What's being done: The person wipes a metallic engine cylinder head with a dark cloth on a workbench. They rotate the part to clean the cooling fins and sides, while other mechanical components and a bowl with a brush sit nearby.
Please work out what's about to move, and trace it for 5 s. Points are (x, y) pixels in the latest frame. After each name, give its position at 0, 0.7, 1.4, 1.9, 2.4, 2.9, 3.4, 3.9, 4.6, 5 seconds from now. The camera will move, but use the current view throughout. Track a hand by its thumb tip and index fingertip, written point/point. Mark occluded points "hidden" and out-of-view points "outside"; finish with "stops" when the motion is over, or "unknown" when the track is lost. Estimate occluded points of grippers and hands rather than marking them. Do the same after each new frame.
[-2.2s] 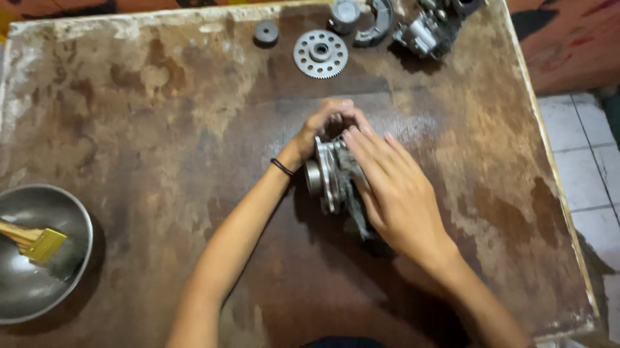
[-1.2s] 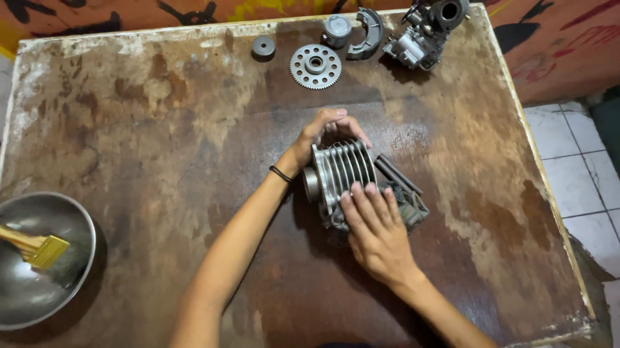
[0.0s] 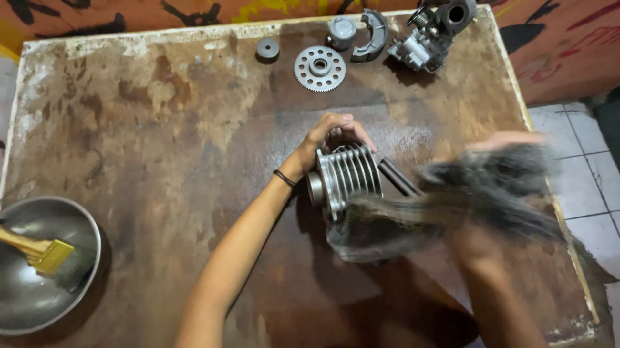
dark grey cloth: (455, 193) (351, 254) (359, 192) (359, 190) (371, 213) (344, 195) (360, 224) (363, 221) (341, 208) (343, 198)
right hand: (448, 171)/(454, 160) (353, 253)/(360, 254) (378, 212)/(351, 176) (329, 208)/(348, 163) (366, 207)/(384, 216) (365, 215)/(345, 192) (378, 216)/(367, 218) (378, 196)/(366, 196) (344, 218)/(327, 196) (339, 214)/(327, 184)

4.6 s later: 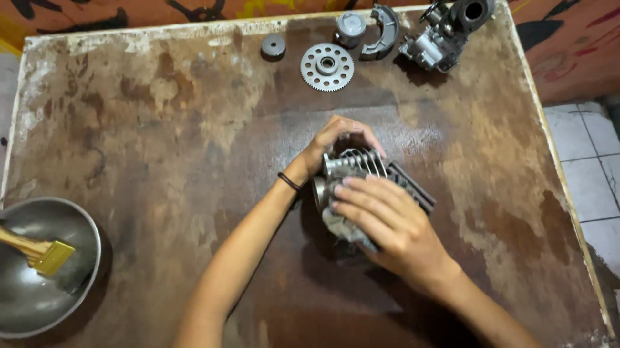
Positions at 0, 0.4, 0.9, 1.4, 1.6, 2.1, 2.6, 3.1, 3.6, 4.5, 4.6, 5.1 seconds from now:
dark grey cloth: (351, 215) (354, 204) (361, 198) (356, 199) (360, 213) (371, 239) (371, 239) (368, 243) (368, 242) (369, 218) (374, 226) (378, 244)
right hand: (353, 224)/(337, 202) (349, 221)/(337, 189) (336, 211)/(336, 168) (326, 207)/(332, 166) (336, 229)/(339, 188) (382, 256)/(362, 234) (374, 259)/(358, 236) (374, 260)/(371, 224) (374, 268)/(369, 232) (365, 222)/(379, 199) (344, 230)/(362, 203) (385, 250)/(378, 242)

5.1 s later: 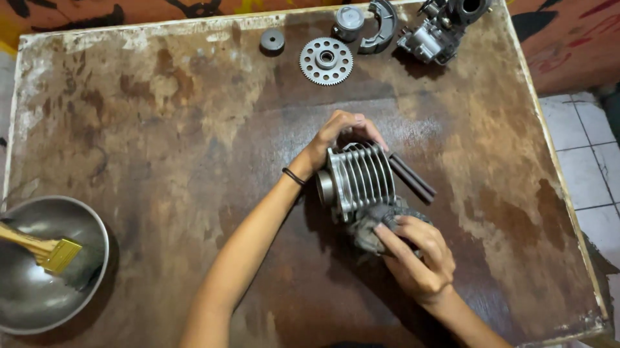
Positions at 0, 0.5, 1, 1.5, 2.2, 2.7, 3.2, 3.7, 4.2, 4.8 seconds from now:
dark grey cloth: (382, 230) (373, 223) (372, 228) (371, 229) (369, 230) (373, 233) (371, 242) (365, 236) (373, 226) (377, 239)
right hand: (390, 236)/(382, 228) (377, 231)/(366, 222) (366, 237)/(351, 222) (362, 242)/(345, 227) (370, 242)/(359, 217) (373, 258)/(369, 219) (366, 256)/(368, 221) (371, 252)/(371, 214) (363, 244)/(358, 208) (361, 260)/(355, 224)

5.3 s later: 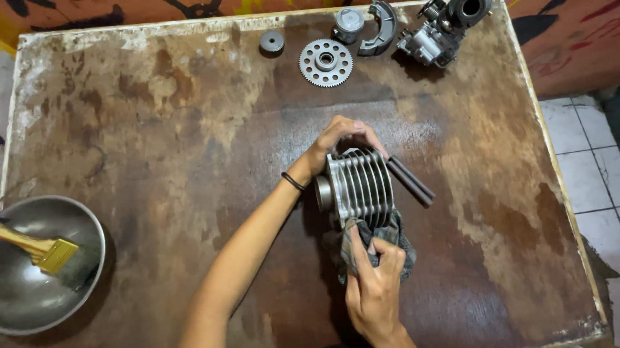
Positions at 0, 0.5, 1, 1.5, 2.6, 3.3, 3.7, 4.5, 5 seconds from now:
dark grey cloth: (376, 244) (373, 236) (381, 248) (370, 244) (373, 232) (364, 248) (367, 232) (360, 218) (357, 214)
left hand: (359, 125)/(378, 153) (356, 124)/(376, 151) (356, 124)/(376, 152) (354, 126)/(375, 153) (416, 170)/(384, 178) (407, 162)/(392, 185) (396, 145)/(387, 159) (391, 157)/(377, 170) (390, 156)/(371, 168)
right hand: (354, 265)/(354, 230) (359, 252)/(345, 219) (400, 258)/(404, 224) (384, 250)/(386, 215) (369, 243)/(368, 224) (364, 256)/(364, 258) (345, 247)/(350, 229) (338, 230)/(347, 199) (349, 224)/(348, 193)

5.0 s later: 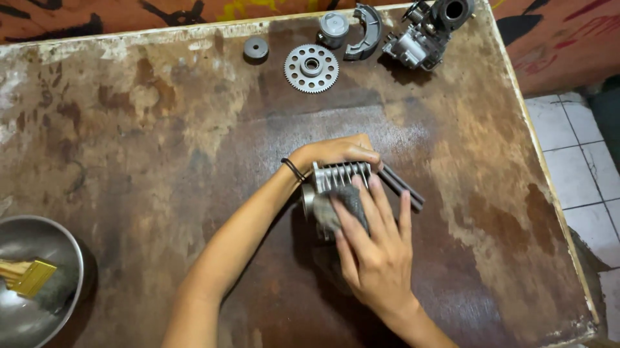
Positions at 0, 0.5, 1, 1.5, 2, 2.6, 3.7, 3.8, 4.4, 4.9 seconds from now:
dark grey cloth: (347, 220) (347, 234) (357, 238) (354, 244) (354, 241) (352, 248) (374, 251) (376, 256) (376, 258) (358, 248)
left hand: (379, 161)/(361, 173) (373, 164)/(362, 177) (382, 163)/(367, 174) (366, 158)/(372, 164) (367, 164)/(375, 161) (375, 164)/(376, 168) (383, 160)/(359, 170) (378, 160)/(371, 172) (378, 162)/(370, 176) (380, 161)/(360, 173)
right hand: (340, 231)/(337, 200) (345, 233)/(336, 227) (328, 204)/(326, 192) (327, 231)/(344, 217) (331, 209)/(332, 198) (330, 205)/(326, 195) (326, 258)/(329, 205) (322, 267)/(329, 217) (315, 263)/(329, 224) (360, 254)/(357, 236)

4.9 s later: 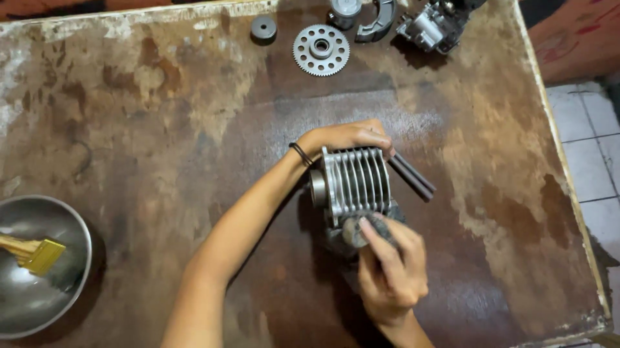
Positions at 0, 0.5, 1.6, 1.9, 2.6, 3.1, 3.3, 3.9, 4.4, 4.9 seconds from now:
finned metal engine cylinder head: (355, 185) (354, 185) (343, 169) (350, 166) (350, 166) (351, 164) (344, 143) (309, 150) (327, 168) (324, 170)
dark grey cloth: (366, 233) (369, 238) (359, 171) (344, 212) (353, 191) (367, 189) (394, 180) (353, 146) (337, 202) (348, 184)
left hand: (388, 146)/(367, 159) (389, 146)/(384, 161) (396, 136)/(376, 130) (394, 145)/(367, 138) (397, 147)/(370, 139) (393, 144)/(365, 132) (368, 93)/(341, 103) (307, 172)/(299, 154) (331, 213)/(330, 183) (329, 215)/(327, 188)
right hand: (368, 239)/(366, 220) (363, 241)/(364, 232) (356, 177)/(364, 150) (355, 225)/(346, 206) (360, 203)/(354, 187) (370, 198)/(365, 180) (397, 181)/(412, 157) (348, 134)/(352, 114) (349, 217)/(330, 203) (352, 206)/(344, 175)

